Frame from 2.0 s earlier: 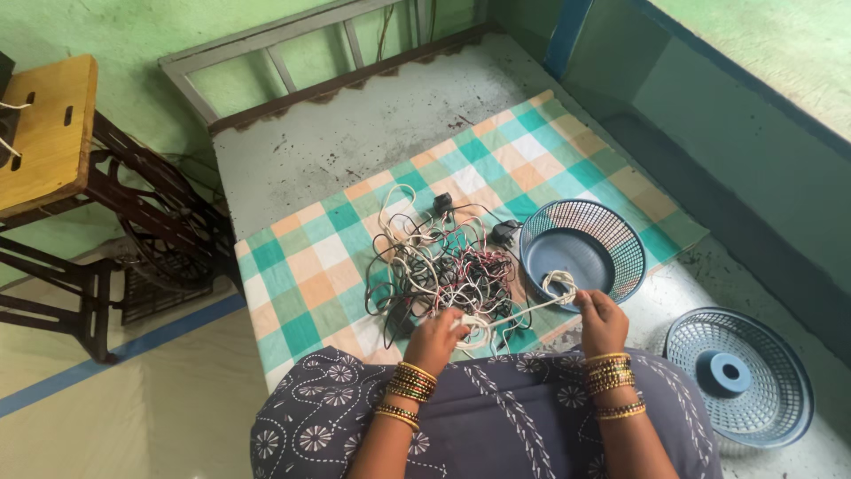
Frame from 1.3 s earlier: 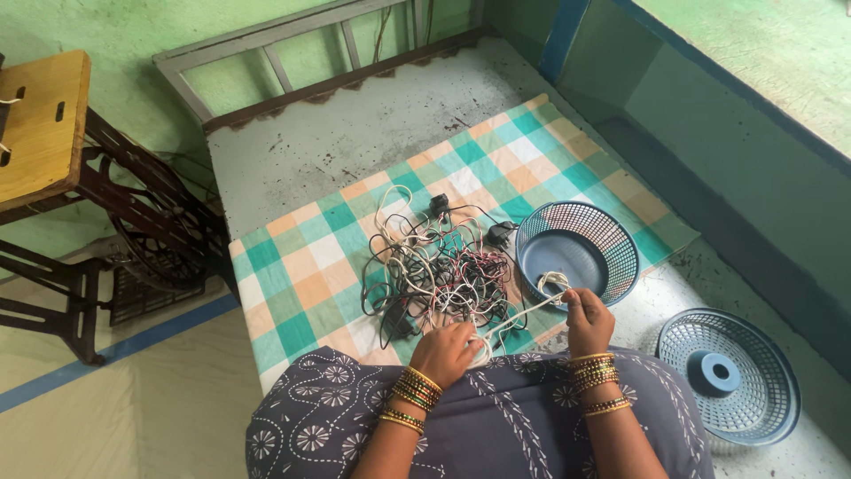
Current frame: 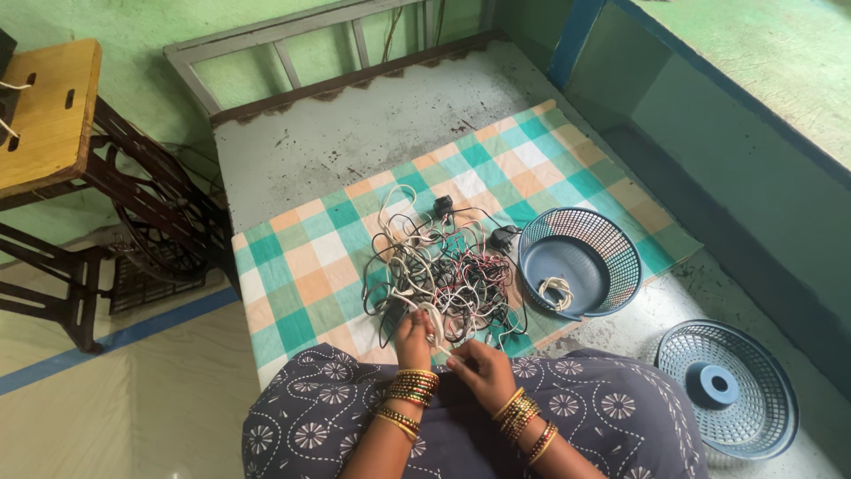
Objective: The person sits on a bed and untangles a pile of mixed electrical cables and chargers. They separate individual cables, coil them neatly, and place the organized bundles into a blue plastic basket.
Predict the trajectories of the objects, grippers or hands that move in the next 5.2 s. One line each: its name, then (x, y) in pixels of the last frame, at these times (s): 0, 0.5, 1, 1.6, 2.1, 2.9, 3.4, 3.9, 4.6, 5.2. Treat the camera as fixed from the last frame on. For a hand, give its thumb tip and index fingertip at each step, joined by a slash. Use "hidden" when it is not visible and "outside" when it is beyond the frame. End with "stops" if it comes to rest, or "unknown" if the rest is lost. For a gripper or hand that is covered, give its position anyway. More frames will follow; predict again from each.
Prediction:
white charging cable: (433, 326) (438, 328) (440, 328) (457, 330) (472, 333) (471, 336) (489, 370) (477, 357) (493, 368) (477, 346)
left hand: (416, 308)/(429, 318) (423, 315)/(432, 324) (423, 312)/(433, 326) (452, 321)/(446, 323) (467, 328)/(461, 327) (467, 325)/(460, 324) (492, 357)/(482, 360) (480, 348)/(472, 338) (498, 368)/(487, 351) (474, 336)/(466, 336)
right hand: (449, 362)/(457, 358) (467, 349)/(469, 344) (464, 353)/(463, 344) (464, 355)/(472, 344) (474, 343)/(475, 341) (484, 338)/(486, 331) (503, 328)/(497, 314) (502, 348)/(496, 341) (508, 333)/(511, 331) (509, 329)/(514, 327)

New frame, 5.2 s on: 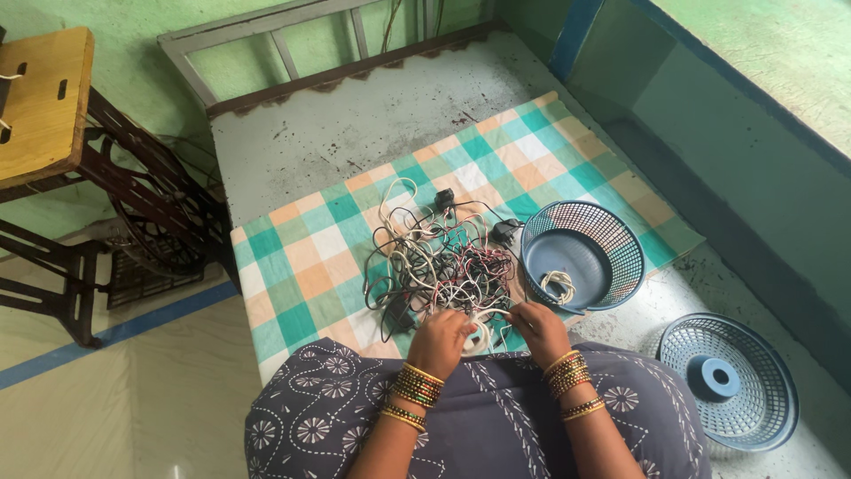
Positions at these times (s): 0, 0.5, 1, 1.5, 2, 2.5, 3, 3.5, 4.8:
left hand: (473, 326)/(465, 326) (467, 322)/(455, 321) (484, 331)/(472, 331) (484, 333)/(471, 336) (486, 333)/(472, 337) (472, 322)/(459, 325) (471, 326)/(479, 303) (481, 329)/(474, 323) (484, 326)/(470, 330)
right hand: (507, 318)/(512, 316) (509, 321)/(513, 318) (499, 322)/(491, 326) (495, 325)/(483, 330) (476, 346)/(474, 335) (481, 335)/(480, 333) (571, 295)/(562, 298) (578, 295)/(569, 292) (492, 331)/(487, 332)

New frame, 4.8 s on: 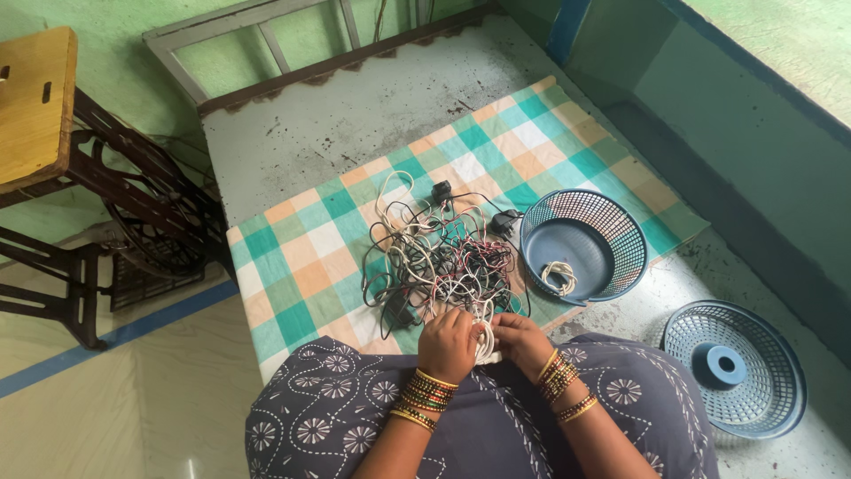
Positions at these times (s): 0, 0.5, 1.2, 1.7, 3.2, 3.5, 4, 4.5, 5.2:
white charging cable: (484, 341) (483, 340) (478, 333) (479, 324) (487, 334) (482, 334) (476, 322) (486, 317) (482, 333)
left hand: (482, 323)/(469, 327) (480, 321)/(469, 321) (478, 321)/(463, 324) (473, 308)/(459, 315) (484, 321)/(477, 314) (477, 316)/(470, 312) (470, 309)/(462, 306) (473, 311)/(472, 296) (479, 321)/(479, 302)
right hand: (492, 326)/(487, 327) (495, 325)/(483, 329) (479, 347)/(468, 337) (533, 302)/(539, 297) (497, 320)/(490, 327) (497, 323)/(477, 325) (480, 339)/(484, 319) (509, 317)/(514, 310) (506, 314)/(505, 314)

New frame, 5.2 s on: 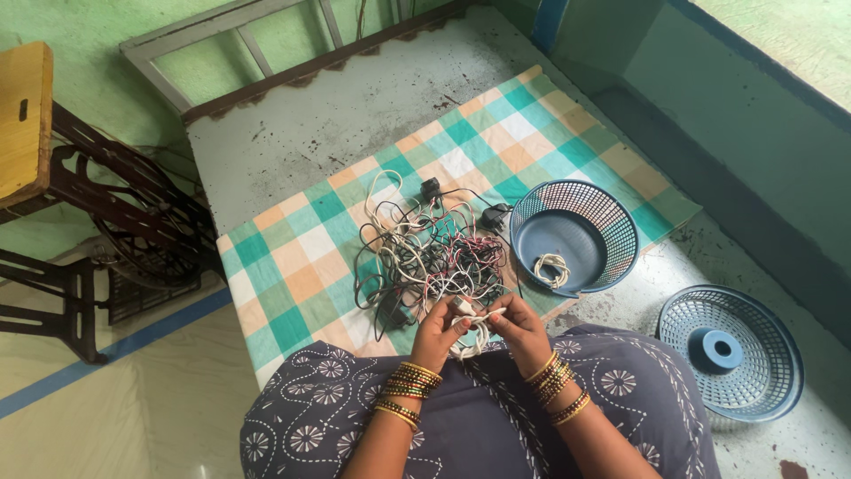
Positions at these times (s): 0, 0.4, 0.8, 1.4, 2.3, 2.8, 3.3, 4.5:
white charging cable: (471, 333) (474, 335) (477, 330) (496, 342) (478, 330) (476, 327) (475, 333) (560, 219)
left hand: (467, 321)/(467, 302) (476, 327)/(464, 315) (472, 327)/(461, 324) (478, 328)/(489, 328) (477, 336)/(468, 323) (462, 327)/(461, 311) (460, 327)/(466, 309) (455, 309)/(455, 301)
right hand: (494, 313)/(493, 312) (492, 314)/(491, 307) (491, 313)/(491, 305) (501, 308)/(505, 298) (492, 315)/(497, 304) (486, 318)/(492, 310) (494, 319)/(487, 310) (572, 229)/(579, 229)

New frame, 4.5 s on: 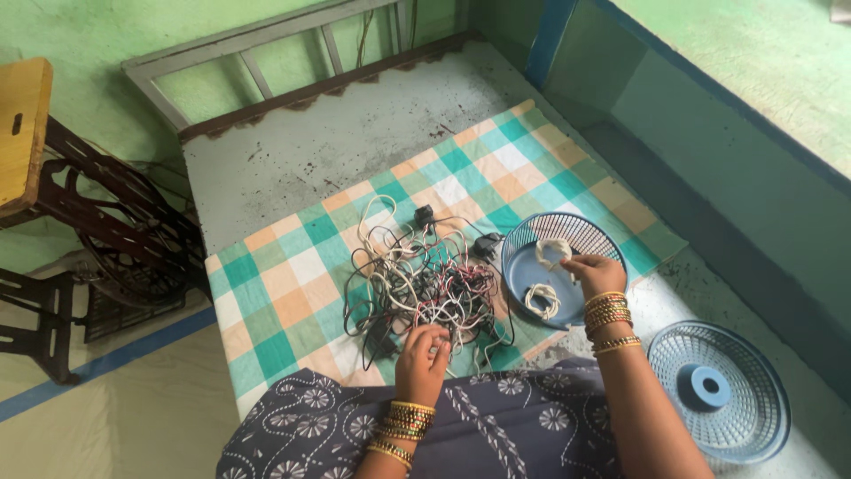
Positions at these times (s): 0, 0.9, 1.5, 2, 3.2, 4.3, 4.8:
white charging cable: (553, 253) (522, 285) (520, 282) (521, 282) (519, 285) stops
left hand: (447, 344)/(447, 335) (446, 347)/(447, 341) (445, 345)/(446, 342) (447, 346)/(447, 342) (448, 348)/(450, 344) (446, 349)/(447, 345) (403, 333)/(403, 329)
right hand: (565, 263)/(571, 263) (524, 295)/(539, 300) (525, 292)/(535, 296) (528, 288)/(526, 270) (532, 289)/(516, 269) (538, 272)/(539, 265) (533, 264)/(533, 258)

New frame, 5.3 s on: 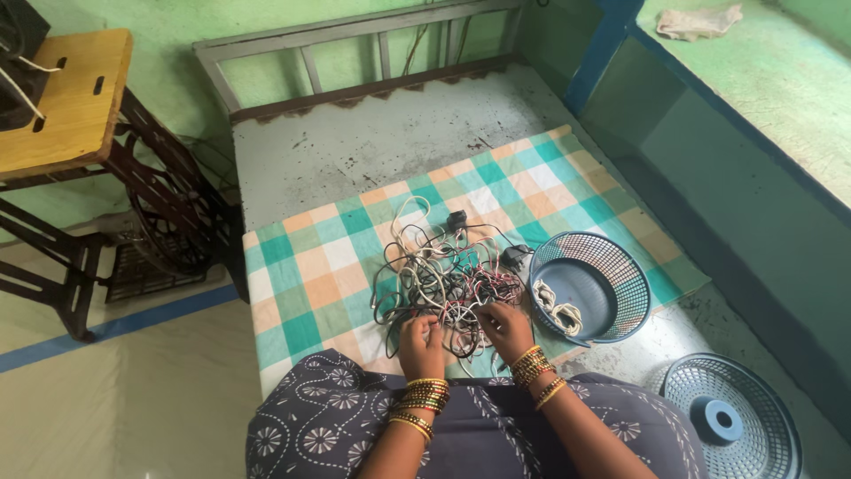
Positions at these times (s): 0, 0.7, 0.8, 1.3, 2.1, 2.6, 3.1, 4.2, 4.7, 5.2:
long off-white cable: (428, 283) (434, 301) (442, 306) (466, 359) (484, 330) (504, 382) (484, 371) (503, 371) (495, 376) (491, 375)
left hand: (436, 325)/(432, 320) (433, 311)/(445, 319) (449, 314)/(453, 317) (455, 341)/(451, 353) (481, 341)/(482, 348) (509, 397)/(506, 403) (459, 330)/(470, 323) (466, 333)/(460, 328) (474, 335)/(483, 350) (489, 362)/(484, 364)
right hand: (480, 319)/(477, 313) (448, 326)/(451, 317) (459, 343)/(463, 339) (504, 387)/(509, 386) (504, 357)/(508, 335) (503, 349)/(505, 346) (515, 413)/(520, 407) (528, 370)/(514, 377) (514, 384)/(508, 384) (493, 352)/(496, 353)

